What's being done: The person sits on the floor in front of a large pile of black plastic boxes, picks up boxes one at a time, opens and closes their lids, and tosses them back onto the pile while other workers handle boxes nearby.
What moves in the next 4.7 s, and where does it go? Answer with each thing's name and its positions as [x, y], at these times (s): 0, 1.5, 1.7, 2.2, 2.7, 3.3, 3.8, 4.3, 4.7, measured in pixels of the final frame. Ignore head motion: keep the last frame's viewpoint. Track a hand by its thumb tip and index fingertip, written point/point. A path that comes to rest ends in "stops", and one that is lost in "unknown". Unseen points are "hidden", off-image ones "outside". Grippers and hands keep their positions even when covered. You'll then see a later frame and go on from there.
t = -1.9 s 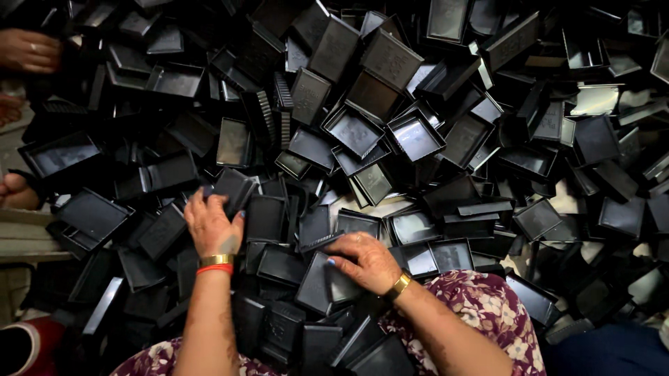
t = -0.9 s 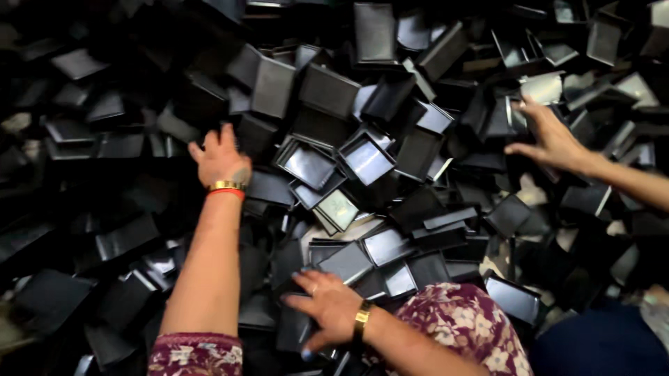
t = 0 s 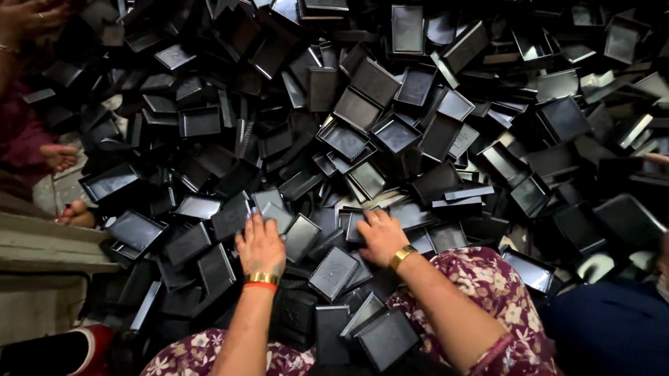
black plastic box: [359, 227] [318, 204] [320, 205] [321, 203] [326, 207] [300, 272] [300, 272] hidden hidden
black plastic box: hidden hidden hidden hidden hidden hidden [257, 223] [315, 228] [328, 229]
left hand: [286, 238]/[270, 220] [325, 248]/[310, 210] [324, 248]/[315, 212] [318, 240]/[310, 218] [329, 241]/[320, 231] [268, 242]/[270, 212] [276, 234]/[257, 212] [318, 247]/[307, 216] [324, 248]/[317, 216]
right hand: [361, 248]/[356, 219] [344, 247]/[334, 226] [343, 246]/[333, 227] [340, 252]/[336, 217] [351, 234]/[350, 214] [346, 265]/[345, 263] [381, 247]/[361, 220] [346, 248]/[340, 208] [351, 242]/[343, 217]

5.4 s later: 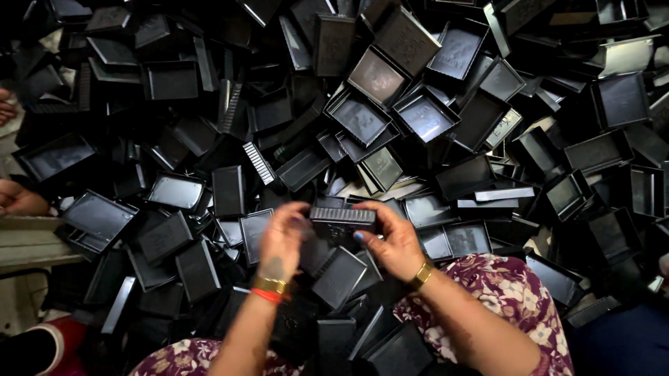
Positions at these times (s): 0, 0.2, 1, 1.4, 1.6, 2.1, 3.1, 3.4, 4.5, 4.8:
black plastic box: [343, 217] [343, 286] [337, 282] stops
black plastic box: hidden hidden hidden [359, 215] [360, 212] [322, 227] [340, 215] [325, 322] hidden hidden
left hand: [296, 216]/[294, 200] [249, 202]/[223, 188] [285, 207]/[274, 193] [257, 209]/[244, 184] [274, 235]/[290, 200] [298, 240]/[288, 186] [329, 228]/[323, 207] [327, 269]/[331, 246] [264, 197]/[285, 192] [298, 206]/[284, 182]
right hand: [354, 237]/[352, 208] [351, 271]/[342, 251] [379, 228]/[359, 205] [348, 239]/[369, 210] [353, 238]/[369, 208] [356, 244]/[341, 218] [359, 228]/[363, 204] [379, 198]/[381, 175] [431, 177]/[437, 172] [380, 184]/[392, 156]

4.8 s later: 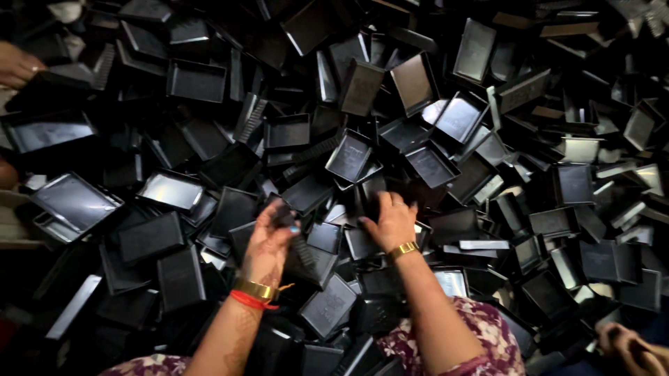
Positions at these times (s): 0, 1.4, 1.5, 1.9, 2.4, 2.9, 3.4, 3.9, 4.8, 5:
black plastic box: [293, 235] [313, 252] [308, 267] [306, 269] [328, 256] [307, 243] [328, 241] [321, 263] [293, 234] [288, 236]
left hand: [291, 228]/[280, 201] [289, 232]/[290, 225] [280, 226]/[285, 239] [285, 227]/[289, 238] [331, 255]/[313, 209] [299, 247]/[296, 210] [318, 251]/[307, 210] [318, 248]/[304, 232] [298, 227]/[294, 206] [262, 218]/[282, 204]
right hand: [368, 219]/[384, 195] [323, 282]/[319, 252] [317, 294]/[315, 264] [333, 284]/[326, 261] [346, 252]/[340, 241] [379, 227]/[394, 203] [343, 253]/[335, 230] [336, 283]/[325, 256] [336, 242]/[328, 224] [358, 223]/[344, 200]

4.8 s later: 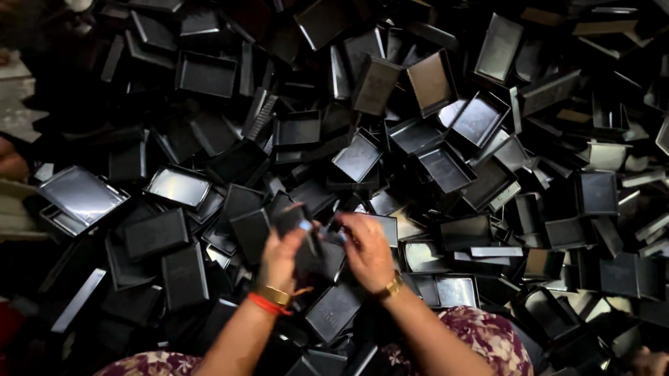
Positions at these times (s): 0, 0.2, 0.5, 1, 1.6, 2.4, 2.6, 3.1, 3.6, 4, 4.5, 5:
black plastic box: [299, 235] [295, 237] [336, 241] [338, 233] [341, 239] [346, 296] stops
black plastic box: hidden hidden hidden hidden hidden [335, 249] [367, 221] [351, 227] [345, 232] [340, 234] [334, 238] [345, 231]
black plastic box lid: hidden hidden hidden hidden hidden hidden hidden [237, 176] [273, 191] [271, 206] [253, 199] hidden
left hand: [305, 227]/[301, 205] [269, 216]/[289, 202] [315, 232]/[314, 208] [310, 247]/[305, 204] [314, 242]/[313, 225] [324, 242]/[328, 237] [300, 223]/[294, 209] [260, 207]/[236, 183] [259, 205]/[259, 199] [242, 207]/[245, 193] [280, 215]/[258, 191] [277, 227]/[249, 188]
right hand: [343, 243]/[335, 224] [366, 224]/[353, 200] [362, 226]/[370, 211] [347, 254]/[338, 230] [343, 259]/[341, 239] [329, 268]/[344, 216] [359, 245]/[376, 198] [360, 230]/[354, 207] [353, 238]/[348, 217] [350, 239]/[343, 219] [341, 241]/[332, 221] [352, 237]/[343, 216]

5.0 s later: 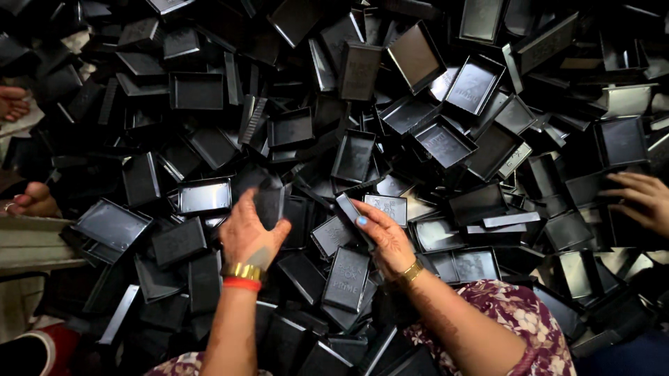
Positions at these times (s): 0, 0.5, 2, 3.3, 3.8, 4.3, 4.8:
black plastic box: [354, 219] [340, 228] [360, 223] [375, 321] [394, 304] [362, 280] hidden
left hand: [288, 225]/[256, 191] [346, 256]/[328, 199] [297, 229]/[273, 204] [246, 238]/[218, 227] [252, 224]/[255, 198] [234, 223]/[233, 195] [269, 228]/[241, 192]
right hand: [361, 224]/[350, 205] [354, 237]/[344, 215] [374, 217]/[360, 209] [368, 287]/[353, 274] [351, 254]/[345, 234] [365, 245]/[351, 220] [370, 297]/[346, 283]

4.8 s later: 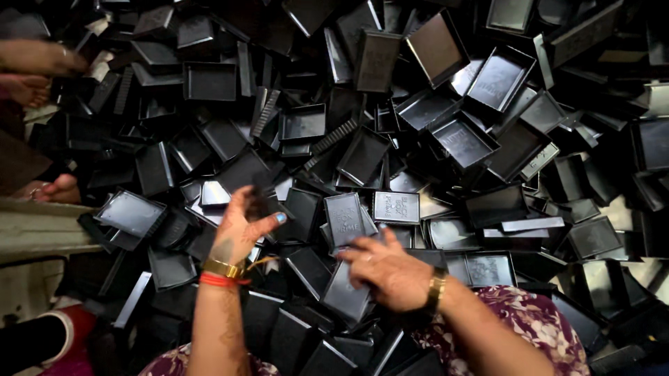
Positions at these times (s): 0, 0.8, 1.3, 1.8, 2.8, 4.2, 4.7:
black plastic box: [261, 207] [347, 234] [338, 331] hidden hidden hidden hidden
black plastic box: hidden hidden hidden hidden [378, 218] [327, 248] [372, 334]
left hand: [278, 221]/[252, 184] [346, 247]/[332, 206] [363, 278]/[368, 267] [362, 199]/[353, 173] [271, 211]/[258, 198] [295, 221]/[301, 218] [329, 234]/[337, 227]
right hand: [378, 295]/[353, 280] [353, 262]/[349, 221] [391, 211]/[373, 218] [401, 192]/[402, 181] [345, 223]/[347, 200] [341, 269]/[345, 220] [393, 193]/[381, 184]

